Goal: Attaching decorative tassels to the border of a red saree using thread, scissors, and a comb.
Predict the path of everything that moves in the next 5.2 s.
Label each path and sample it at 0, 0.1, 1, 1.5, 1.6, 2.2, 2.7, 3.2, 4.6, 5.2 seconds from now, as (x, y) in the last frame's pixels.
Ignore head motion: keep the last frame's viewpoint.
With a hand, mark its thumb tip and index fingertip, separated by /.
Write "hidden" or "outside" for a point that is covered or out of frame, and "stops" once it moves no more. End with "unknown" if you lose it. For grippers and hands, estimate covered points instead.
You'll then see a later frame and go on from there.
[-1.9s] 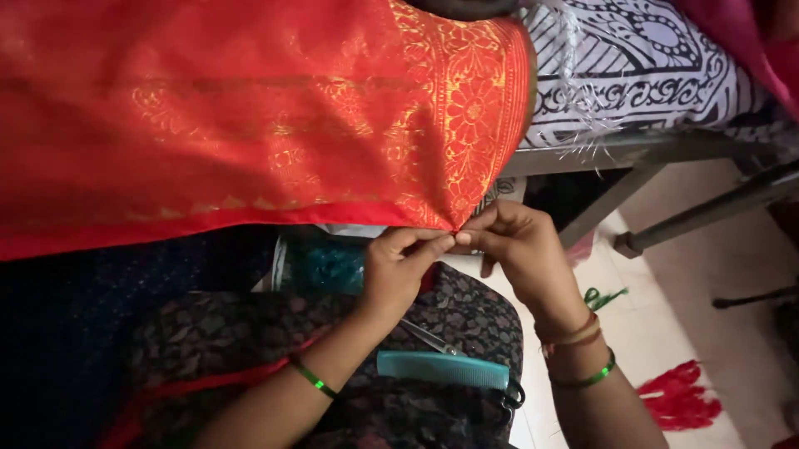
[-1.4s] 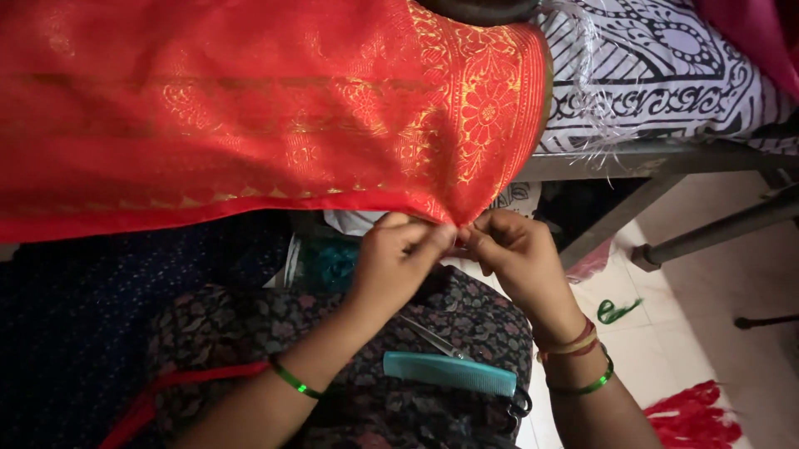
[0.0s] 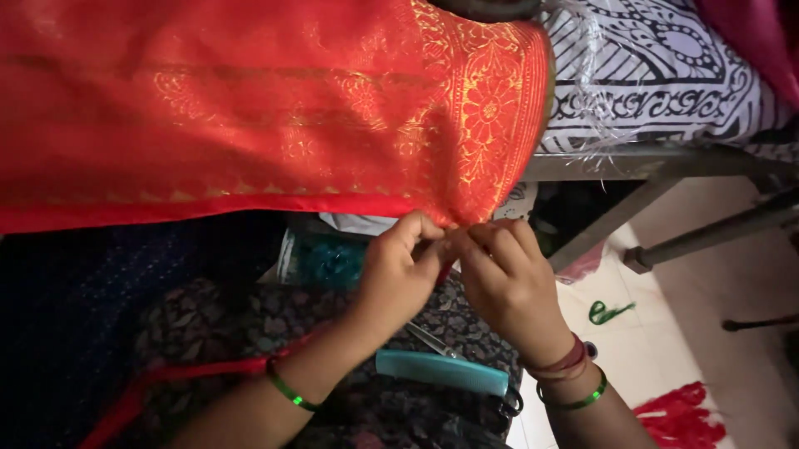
red saree with gold border: (281, 110) (280, 111) (283, 113) (285, 115) (286, 112) (282, 113) (274, 111) (279, 107) (270, 121) (296, 122)
red tassel thread bundle: (444, 272) (445, 270) (450, 250) (453, 267) (452, 263) (457, 258) (449, 269) (449, 266) (424, 284) (433, 254)
silver binding thread: hidden hidden (464, 240) (471, 246) (471, 246) (471, 251) (466, 253) (462, 247) (436, 233) (465, 263)
left hand: (455, 241)/(439, 243) (441, 248)/(443, 243) (460, 282)/(452, 267) (445, 254)/(456, 238) (443, 261)/(457, 240) (439, 250)/(465, 213) (439, 263)/(448, 243) (447, 254)/(441, 247) (433, 252)/(438, 248) (452, 261)/(446, 258)
right hand: (470, 256)/(456, 232) (465, 249)/(453, 225) (473, 254)/(475, 250) (485, 260)/(491, 253) (483, 259)/(489, 252) (483, 267)/(485, 257) (482, 266)/(488, 258) (486, 261)/(484, 250) (457, 260)/(453, 241) (479, 271)/(486, 251)

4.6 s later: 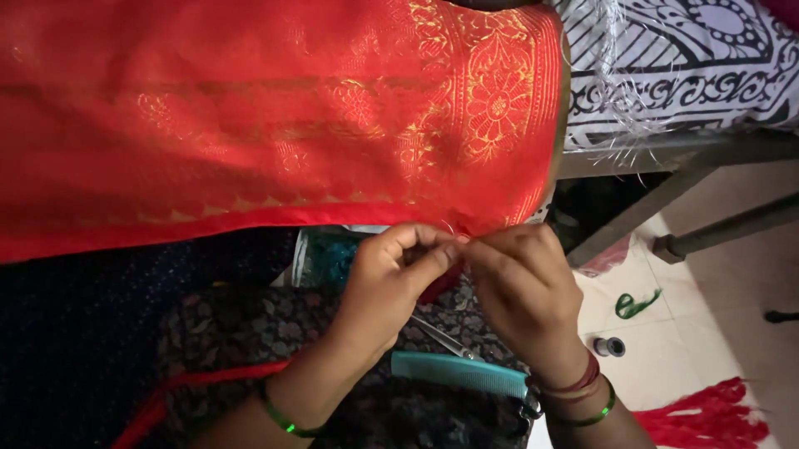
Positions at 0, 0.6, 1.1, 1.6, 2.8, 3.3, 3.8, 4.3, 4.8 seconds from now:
red saree with gold border: (281, 118) (307, 119) (312, 121) (302, 121) (308, 124) (318, 125) (311, 133) (323, 152) (324, 144)
black-handled scissors: (467, 354) (467, 354) (467, 354) (467, 354) (467, 354) (483, 363) (527, 386) (583, 385) (584, 357)
red tassel thread bundle: (442, 284) (451, 254) (464, 264) (478, 276) (472, 226) (475, 218) (457, 247) (474, 242) (479, 240)
silver binding thread: (454, 232) (485, 264) (497, 273) (480, 261) (471, 225) (473, 208) (473, 212) (471, 228) (475, 227)
left hand: (452, 251)/(457, 247) (471, 261)/(465, 258) (482, 272)/(478, 266) (466, 243)/(462, 245) (465, 236)/(461, 234) (465, 221)/(460, 214) (460, 223)/(458, 217) (456, 233)/(449, 234) (463, 237)/(458, 237)
right hand: (476, 260)/(471, 242) (501, 272)/(507, 252) (500, 291)/(510, 262) (524, 260)/(540, 263) (520, 446)/(505, 411) (535, 421)/(521, 389) (551, 406)/(549, 392) (555, 380)/(589, 361) (556, 352)/(588, 353)

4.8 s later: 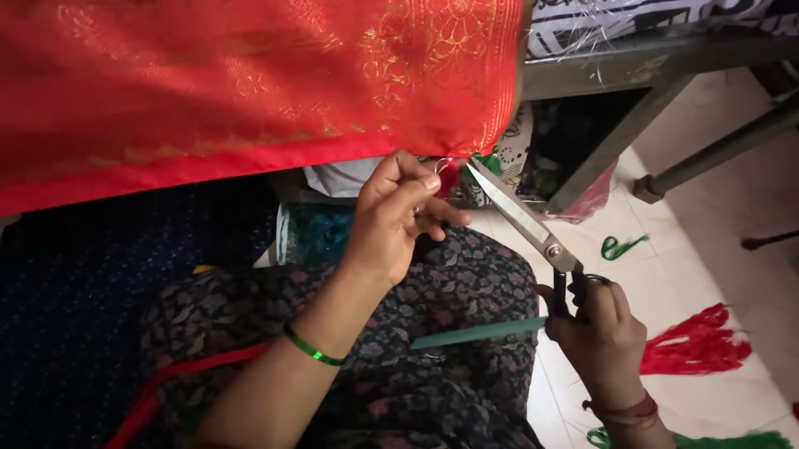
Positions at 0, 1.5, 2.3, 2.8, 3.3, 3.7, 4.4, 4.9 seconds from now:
red saree with gold border: (256, 85) (267, 83) (276, 78) (279, 77) (278, 74) (272, 75) (274, 75) (272, 81)
black-handled scissors: (556, 253) (545, 269) (556, 271) (560, 272) (561, 271) (552, 269) (554, 270) (542, 263)
silver binding thread: (441, 166) (439, 210) (438, 208) (439, 208) (437, 211) (434, 205) (435, 201) (434, 186)
left hand: (428, 179)/(423, 180) (440, 186)/(440, 185) (430, 185)/(432, 185) (430, 185)/(432, 185) (428, 183)/(430, 186) (426, 184)/(428, 184) (428, 188)/(430, 187) (422, 190)/(428, 192)
right hand: (543, 296)/(576, 292) (512, 334)/(535, 328) (507, 330)/(536, 319) (510, 331)/(546, 327) (513, 329)/(550, 328) (509, 329)/(551, 329) (509, 327)/(550, 326) (516, 333)/(529, 325)

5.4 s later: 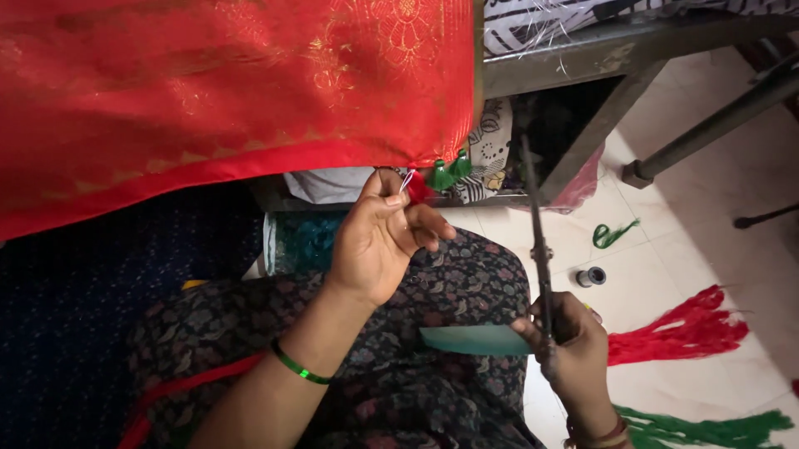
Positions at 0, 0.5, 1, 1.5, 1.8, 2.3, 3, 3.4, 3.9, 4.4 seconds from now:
red saree with gold border: (235, 90) (241, 86) (240, 86) (238, 82) (240, 84) (246, 83) (330, 113) (335, 113) (222, 134) (224, 126)
black-handled scissors: (541, 254) (564, 253) (562, 255) (556, 255) (555, 254) (570, 255) (423, 309) stops
turquoise comb: (477, 339) (477, 339) (477, 339) (477, 339) (477, 339) (477, 339) (477, 339) (620, 341) (589, 274) (444, 299)
red tassel thread bundle: (418, 191) (424, 193) (424, 192) (422, 192) (425, 193) (426, 192) (417, 194) (414, 192) (386, 169) (395, 169)
silver binding thread: (407, 181) (401, 182) (402, 180) (399, 180) (401, 181) (404, 179) (399, 173) (395, 168) hidden hidden
left hand: (391, 196)/(397, 197) (384, 194)/(408, 184) (384, 193)/(404, 185) (379, 191)/(393, 193) (384, 193)/(396, 193) (389, 191)/(401, 191) (394, 195)/(391, 190) (390, 191)/(384, 187) (392, 187)/(382, 187) (391, 166)/(380, 173)
right hand: (515, 321)/(534, 318) (540, 299)/(579, 289) (541, 298)/(580, 290) (542, 303)/(576, 290) (539, 300)/(575, 287) (540, 308)/(578, 295) (508, 341)/(504, 326) (571, 343)/(613, 347) (580, 303)/(598, 281) (480, 343)/(471, 327)

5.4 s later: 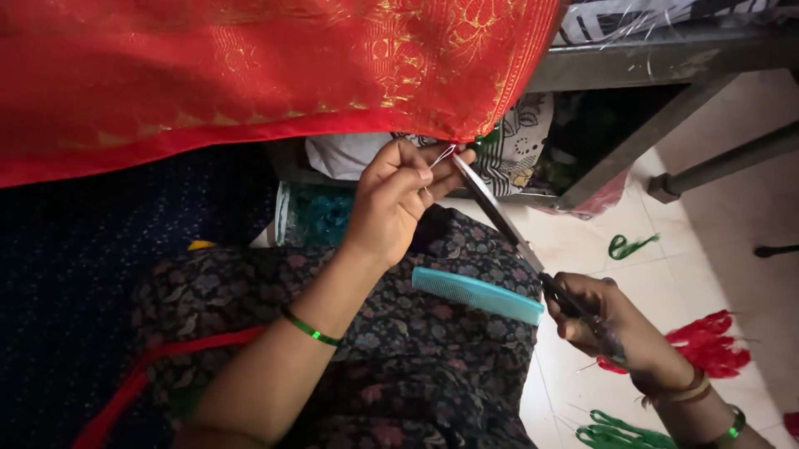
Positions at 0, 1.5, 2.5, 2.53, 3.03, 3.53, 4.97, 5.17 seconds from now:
red saree with gold border: (268, 72) (273, 66) (259, 65) (259, 66) (270, 100) stops
black-handled scissors: (532, 259) (586, 220) (528, 186) (528, 186) (507, 319) (437, 339) stops
red tassel thread bundle: (452, 155) (439, 203) (442, 176) (442, 176) (380, 285) (364, 310) hidden hidden
left hand: (421, 171)/(419, 171) (453, 159)/(463, 162) (444, 163)/(455, 170) (442, 164)/(454, 172) (380, 318)/(391, 333) (335, 374)/(354, 385) (321, 259)/(309, 255) (319, 245)/(302, 195)
right hand: (562, 331)/(566, 322) (600, 294)/(629, 256) (567, 251)/(580, 203) (567, 252)/(581, 208) (561, 358)/(557, 341) (413, 252)/(405, 247) unknown

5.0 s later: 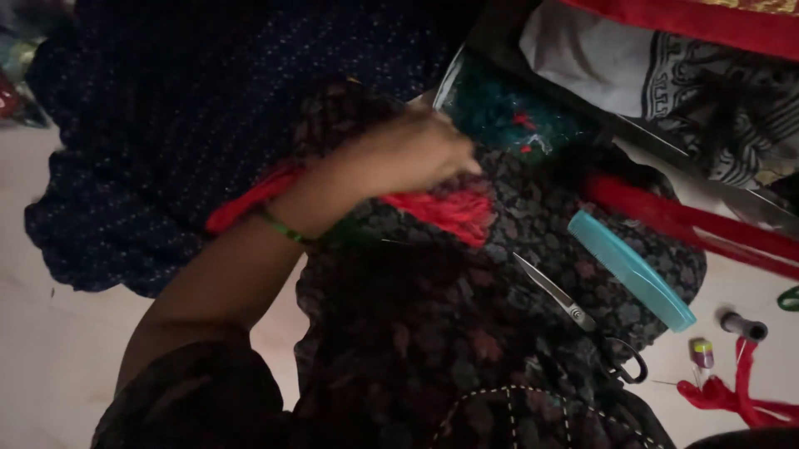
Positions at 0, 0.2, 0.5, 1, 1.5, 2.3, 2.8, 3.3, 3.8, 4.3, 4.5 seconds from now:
red saree with gold border: (712, 20) (712, 20) outside outside outside outside outside outside outside outside outside
red tassel thread bundle: hidden hidden (729, 243) (681, 198) (731, 241) hidden hidden hidden hidden hidden hidden
left hand: (469, 171)/(457, 161) (490, 158)/(502, 93) (709, 139)/(737, 88) (764, 109)/(772, 103) (791, 150)/outside (701, 164)/(718, 135) (703, 173)/(711, 159) (747, 139)/(725, 165) (756, 133)/(758, 135) (713, 140)/(715, 144) (717, 155)/(730, 144)

